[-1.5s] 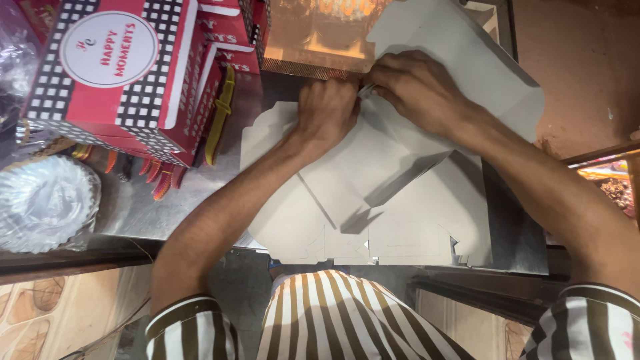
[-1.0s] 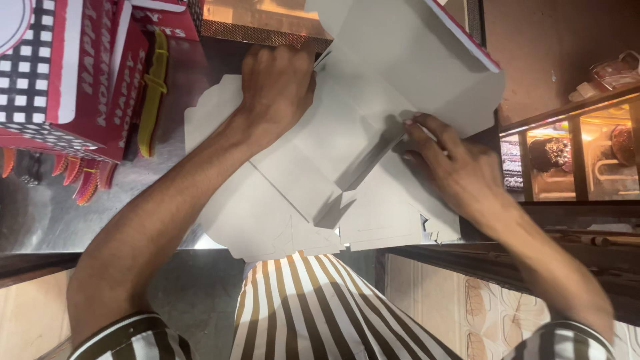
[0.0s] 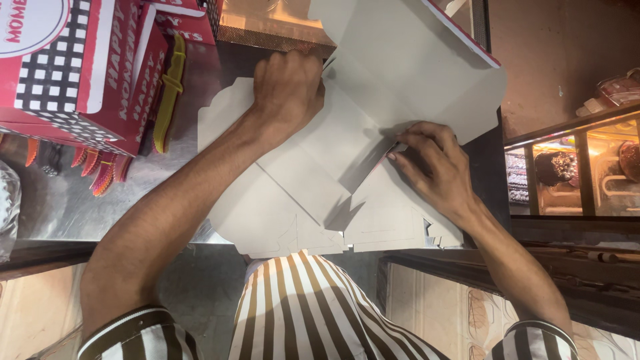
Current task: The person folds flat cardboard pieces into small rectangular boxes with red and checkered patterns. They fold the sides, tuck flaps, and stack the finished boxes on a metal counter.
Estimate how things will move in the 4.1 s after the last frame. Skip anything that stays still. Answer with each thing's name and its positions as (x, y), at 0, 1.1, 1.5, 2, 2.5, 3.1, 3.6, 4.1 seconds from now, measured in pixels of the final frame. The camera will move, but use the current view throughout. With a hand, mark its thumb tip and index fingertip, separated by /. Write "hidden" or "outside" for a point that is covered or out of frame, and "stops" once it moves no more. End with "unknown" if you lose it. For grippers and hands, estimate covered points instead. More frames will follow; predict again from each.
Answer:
red checkered cardboard box: (370, 110) (366, 135) (372, 140) (386, 118) (381, 110) (386, 110) (388, 109) (390, 104)
left hand: (313, 80)/(310, 74) (325, 97)/(313, 102) (332, 112)/(308, 99) (341, 118)/(316, 112) (329, 127)/(310, 116) (332, 133)/(311, 115) (335, 133)/(313, 117) (339, 128)/(319, 116)
right hand: (392, 160)/(400, 139) (430, 191)/(428, 190) (316, 256)/(331, 229) (365, 173)/(383, 170) (360, 176)/(382, 174) (362, 176)/(378, 174) (360, 176)/(375, 176) (366, 173)/(377, 165)

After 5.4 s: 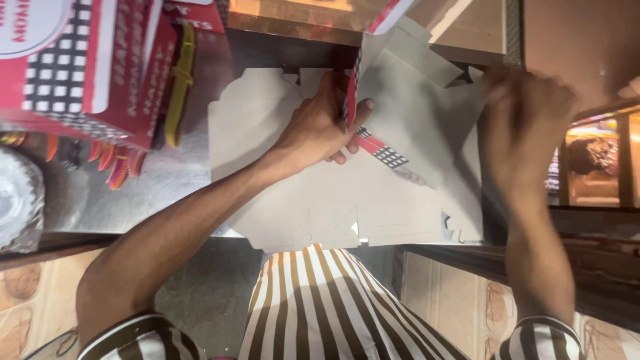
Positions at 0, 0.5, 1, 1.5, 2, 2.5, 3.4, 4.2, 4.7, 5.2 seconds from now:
red checkered cardboard box: (415, 105) (416, 101) (413, 98) (409, 93) (417, 101) (420, 97) (413, 93) (391, 93) (395, 89) (382, 91)
left hand: (373, 103)/(350, 89) (379, 98)/(362, 85) (374, 98)/(363, 90) (372, 100)/(365, 84) (374, 99)/(366, 86) (385, 94)/(374, 83) (357, 91)/(349, 51) (335, 59)/(330, 69) (319, 100)/(305, 78) (330, 139)/(312, 113)
right hand: (478, 102)/(486, 84) (485, 65)/(482, 75) (475, 56)/(457, 57) (462, 45)/(448, 48) (501, 83)/(524, 59) (476, 52)/(460, 64) (463, 78)/(465, 73) (444, 92)/(440, 61) (450, 91)/(441, 86) (436, 92)/(432, 80)

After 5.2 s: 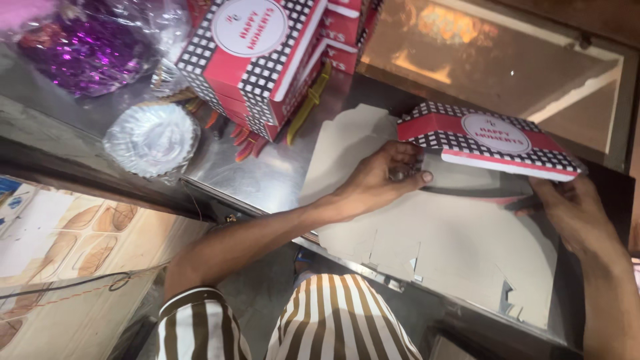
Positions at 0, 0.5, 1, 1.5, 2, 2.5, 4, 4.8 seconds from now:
red checkered cardboard box: (482, 155) (491, 141) (477, 152) (488, 153) (492, 150) (487, 147) (484, 155) (484, 159)
left hand: (428, 179)/(413, 154) (423, 172)/(405, 140) (422, 155)/(404, 137) (418, 131)/(429, 105) (417, 137)/(428, 112) (417, 145)/(427, 118) (418, 140)/(426, 127) (428, 144)/(421, 132)
right hand: (532, 172)/(529, 161) (536, 156)/(529, 151) (530, 181)/(528, 167) (529, 182)/(526, 173) (535, 179)/(595, 167) (539, 182)/(556, 164) (566, 203)/(549, 156) (547, 193)/(545, 165)

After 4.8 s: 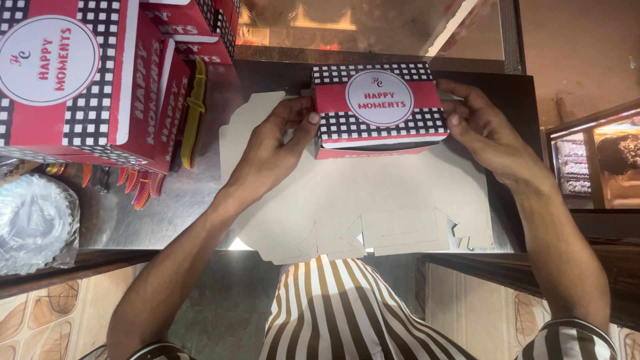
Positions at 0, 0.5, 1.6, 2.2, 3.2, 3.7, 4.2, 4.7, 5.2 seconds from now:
red checkered cardboard box: (379, 108) (379, 108) (374, 106) (374, 107) (370, 108) (369, 108) (371, 109) (378, 104) (243, 80)
left hand: (315, 118)/(310, 104) (317, 119)/(311, 106) (323, 155)/(328, 120) (322, 164)/(327, 130) (331, 170)/(328, 132) (328, 159)/(326, 132) (331, 157)/(328, 131) (324, 159)/(297, 106) (185, 270)/(37, 267)
right hand: (447, 118)/(441, 89) (446, 117)/(436, 96) (452, 150)/(429, 131) (446, 161)/(431, 135) (430, 162)/(424, 139) (422, 159)/(423, 138) (421, 157)/(423, 137) (416, 153)/(424, 116) (333, 121)/(319, 67)

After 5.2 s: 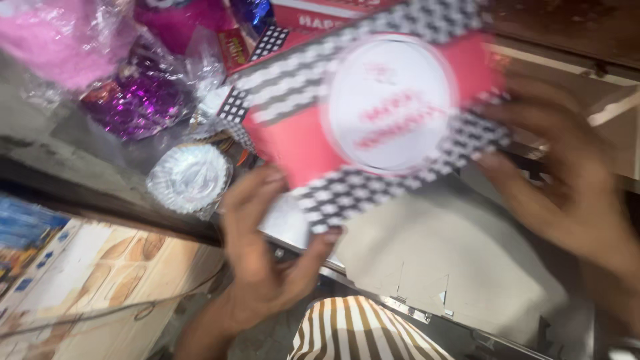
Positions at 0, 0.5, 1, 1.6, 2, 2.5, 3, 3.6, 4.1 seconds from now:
red checkered cardboard box: (380, 110) (251, 65) (248, 81) stops
flat cardboard box blank with red checkered print: (450, 250) (450, 250) (450, 250) (431, 208) (418, 218) (426, 219) (422, 223) (424, 213) (416, 213)
left hand: (331, 223)/(275, 174) (286, 172)/(220, 124) (313, 202)/(274, 175) (433, 289)/(431, 269) (437, 282)/(433, 264) (439, 278)/(434, 264) (430, 284)/(428, 270) (436, 293)/(437, 268) (426, 284)/(444, 261)
right hand: (480, 156)/(491, 116) (353, 53)/(335, 20) (414, 158)/(407, 136) (556, 289)/(568, 289) (523, 284)/(545, 280) (525, 279)/(545, 274) (504, 275)/(555, 275) (537, 307)/(528, 268) (476, 280)/(480, 261)

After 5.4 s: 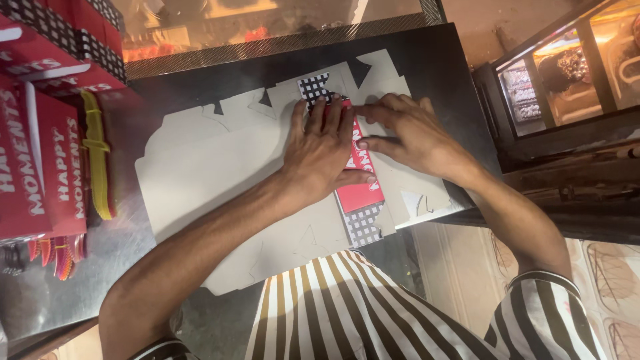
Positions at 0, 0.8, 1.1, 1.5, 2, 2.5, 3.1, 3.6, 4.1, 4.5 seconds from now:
flat cardboard box blank with red checkered print: (275, 180) (274, 179) (279, 179) (274, 177) (270, 174) (267, 175) (275, 179) (276, 167) (268, 176) (270, 174)
left hand: (370, 181)/(344, 107) (368, 183)/(342, 106) (367, 183)/(342, 107) (364, 184)/(338, 109) (363, 182)/(337, 106) (353, 168)/(340, 111) (354, 144)/(363, 146) (284, 160)/(302, 150) (261, 189)/(296, 166) (264, 198)/(293, 173)
right hand: (365, 146)/(356, 109) (369, 114)/(347, 89) (363, 120)/(352, 96) (376, 152)/(359, 121) (399, 191)/(374, 162) (418, 227)/(389, 198) (440, 193)/(425, 165) (395, 188)/(384, 168) (336, 215)/(323, 172) (328, 196)/(325, 168)

